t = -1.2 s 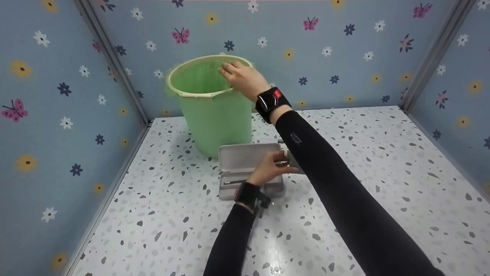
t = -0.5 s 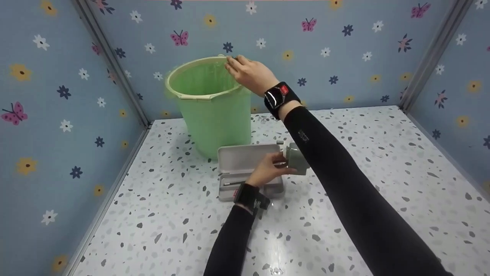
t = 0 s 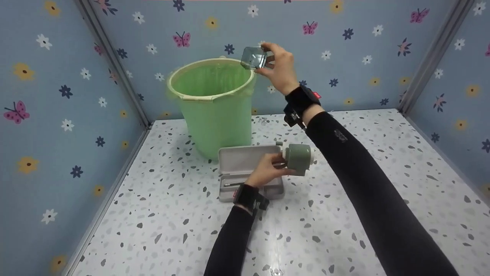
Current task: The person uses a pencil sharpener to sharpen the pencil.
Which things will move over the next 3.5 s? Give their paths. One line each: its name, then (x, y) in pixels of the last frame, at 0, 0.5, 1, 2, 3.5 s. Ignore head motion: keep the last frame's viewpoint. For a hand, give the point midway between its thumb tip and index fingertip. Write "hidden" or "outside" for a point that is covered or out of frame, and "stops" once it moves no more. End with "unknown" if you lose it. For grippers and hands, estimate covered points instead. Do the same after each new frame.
clear plastic shavings drawer: (255, 58) (287, 73) (306, 109) (308, 160) hidden
right hand: (253, 56) (288, 72) (307, 107) (308, 155) (298, 153)

